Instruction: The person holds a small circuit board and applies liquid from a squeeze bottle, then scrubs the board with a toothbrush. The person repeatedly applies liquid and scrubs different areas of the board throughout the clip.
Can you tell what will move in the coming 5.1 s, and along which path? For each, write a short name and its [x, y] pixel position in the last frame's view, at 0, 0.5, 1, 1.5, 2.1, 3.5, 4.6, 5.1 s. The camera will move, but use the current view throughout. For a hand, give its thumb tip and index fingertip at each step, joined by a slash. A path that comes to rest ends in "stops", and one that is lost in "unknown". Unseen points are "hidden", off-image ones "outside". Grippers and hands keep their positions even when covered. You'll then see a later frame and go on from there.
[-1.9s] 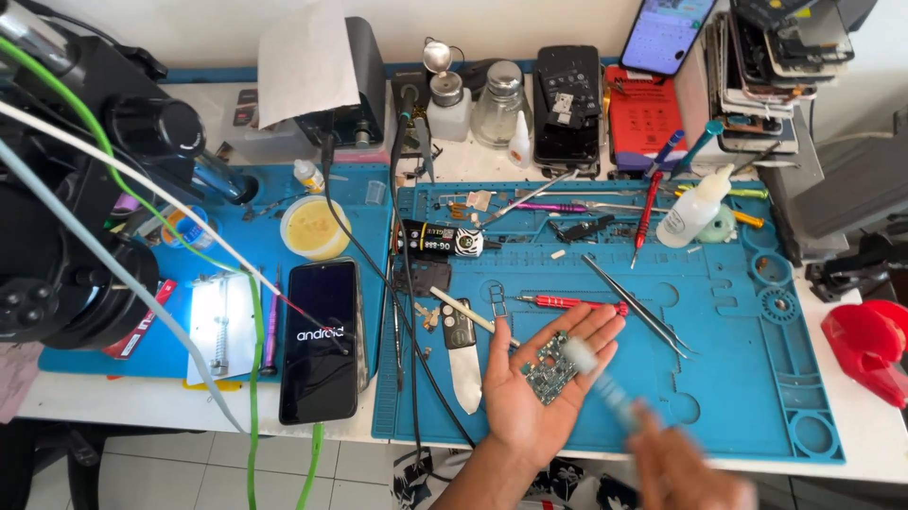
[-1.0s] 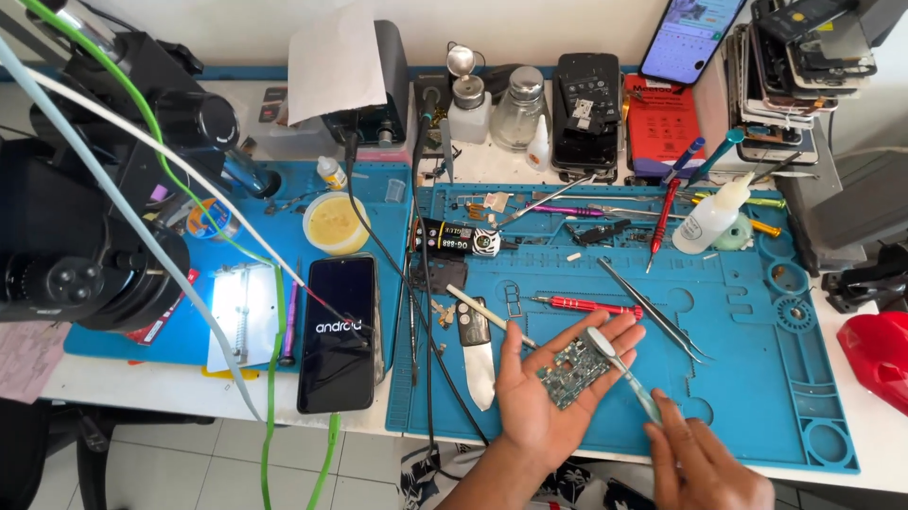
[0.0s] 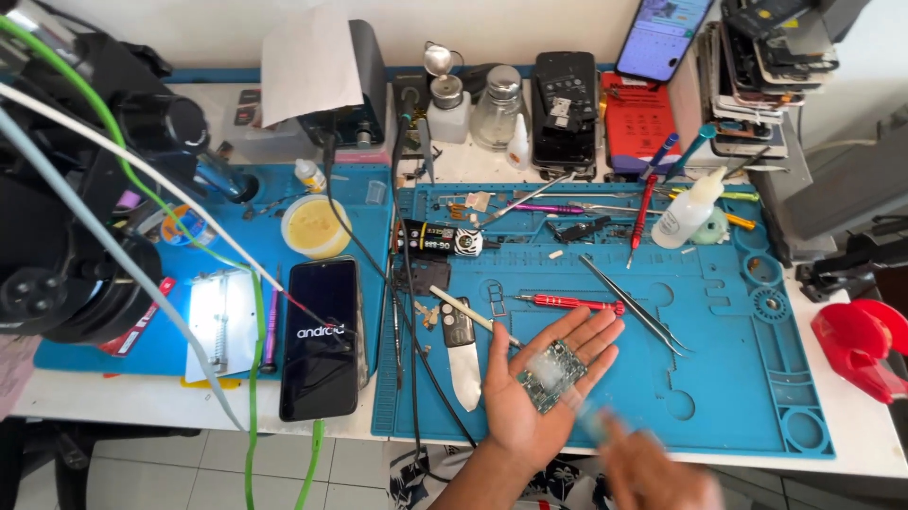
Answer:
green and white toothbrush: [590, 418] [575, 443] [598, 427] [625, 405] [589, 436] [601, 410] [564, 453] [572, 449]
left hand: [492, 324]/[586, 309] [488, 325]/[579, 311] [506, 325]/[558, 343] [496, 323]/[579, 317] [495, 324]/[549, 347] [488, 327]/[589, 312] [490, 328]/[581, 307] [486, 331]/[574, 308]
right hand: [609, 445]/[612, 404] [611, 438]/[611, 455] [619, 467]/[619, 427] [616, 461]/[618, 418] [610, 471]/[612, 424] [599, 454]/[604, 413] [594, 472]/[597, 442] [591, 481]/[593, 443]

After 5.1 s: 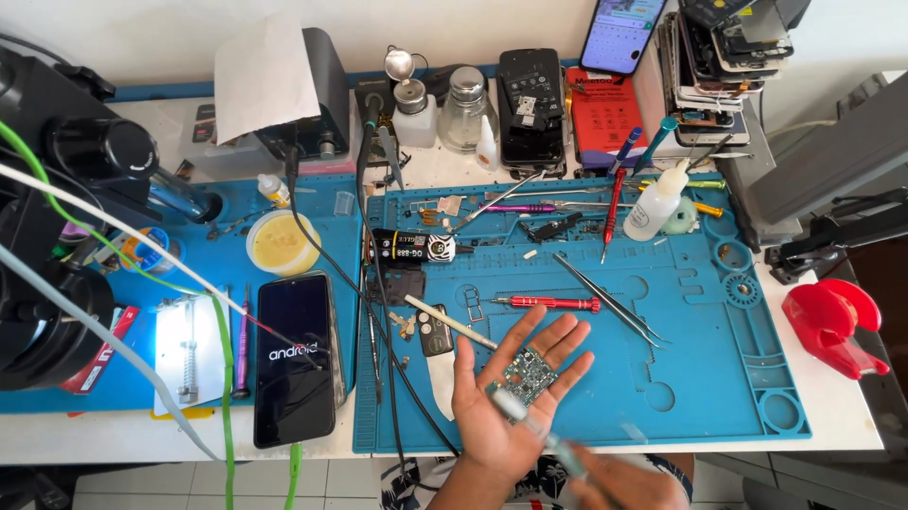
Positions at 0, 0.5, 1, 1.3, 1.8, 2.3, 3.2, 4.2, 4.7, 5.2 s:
green and white toothbrush: [556, 446] [577, 423] [598, 410] [570, 433] [544, 453] [560, 438] [552, 454] [597, 416] [585, 424] [554, 462]
left hand: [460, 336]/[547, 307] [466, 338]/[547, 310] [462, 332]/[545, 308] [460, 335]/[544, 306] [462, 334]/[544, 305] [463, 336]/[548, 306] [466, 335]/[556, 325] [465, 332]/[552, 324] [477, 331]/[547, 338] [478, 331]/[554, 336]
right hand: [577, 477]/[577, 439] [565, 364]/[579, 336] [587, 464]/[592, 428] [581, 468]/[588, 431] [565, 481]/[572, 445] [564, 471]/[571, 438] [567, 480]/[572, 441] [584, 476]/[583, 443] [582, 467]/[581, 430] [575, 483]/[571, 447]

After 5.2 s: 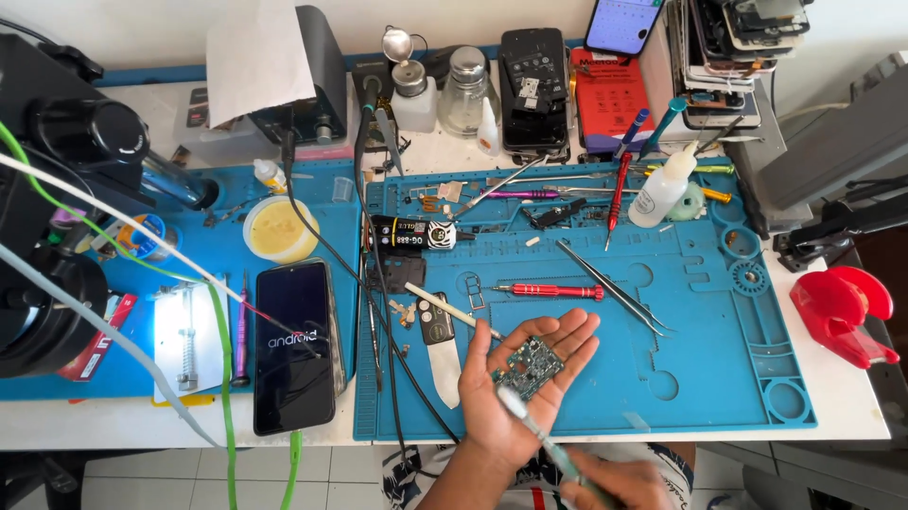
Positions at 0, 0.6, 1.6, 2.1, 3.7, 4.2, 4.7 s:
green and white toothbrush: [555, 452] [598, 400] [576, 423] [583, 420] [603, 391] stops
left hand: [478, 321]/[555, 325] [476, 320]/[570, 313] [479, 319]/[562, 313] [472, 322]/[559, 319] [475, 327]/[569, 314] stops
right hand: [577, 472]/[572, 437] [581, 454]/[584, 417] [586, 458]/[594, 420] [585, 460]/[595, 423] [610, 428]/[611, 399] unknown

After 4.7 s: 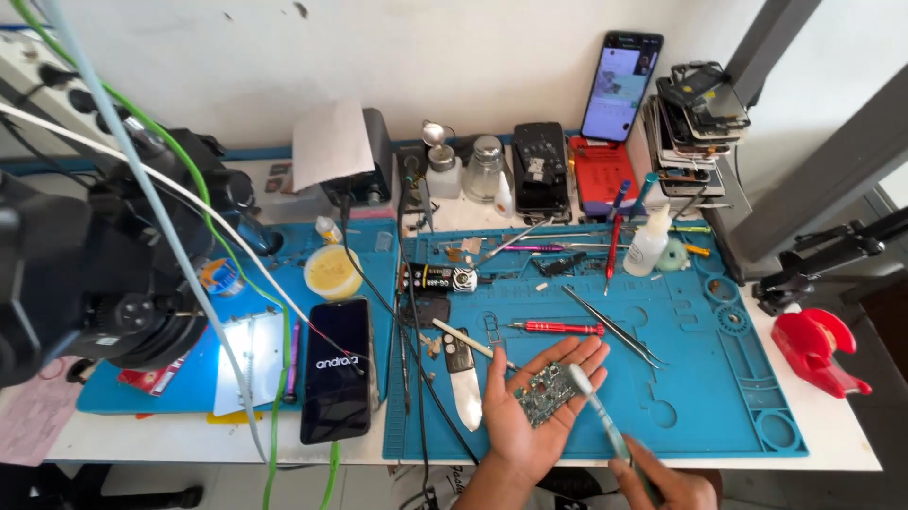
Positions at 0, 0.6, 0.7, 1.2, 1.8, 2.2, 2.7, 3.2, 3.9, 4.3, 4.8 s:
green and white toothbrush: [610, 426] [560, 460] [590, 432] [604, 429] [595, 429] [612, 424] [605, 430] [605, 420] [599, 442] [572, 472] [570, 476]
right hand: [617, 464]/[621, 443] [566, 495]/[567, 458] [596, 465]/[604, 433] [609, 460]/[620, 426] [590, 476]/[594, 441] [616, 458]/[624, 426] [613, 469]/[623, 435] [610, 456]/[619, 420] [608, 479]/[611, 442] [600, 497]/[598, 461] [593, 498]/[595, 461]

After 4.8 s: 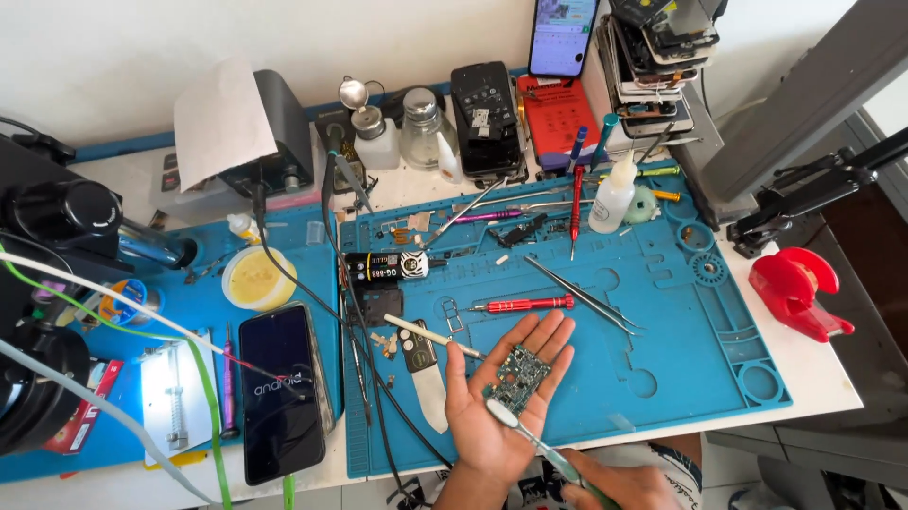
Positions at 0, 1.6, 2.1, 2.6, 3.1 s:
green and white toothbrush: [553, 456] [551, 448] [561, 427] [560, 410] [560, 410]
right hand: [579, 477]/[578, 436] [571, 424]/[577, 434] [591, 454]/[582, 407] [582, 441]/[580, 399] [579, 442]/[576, 397]

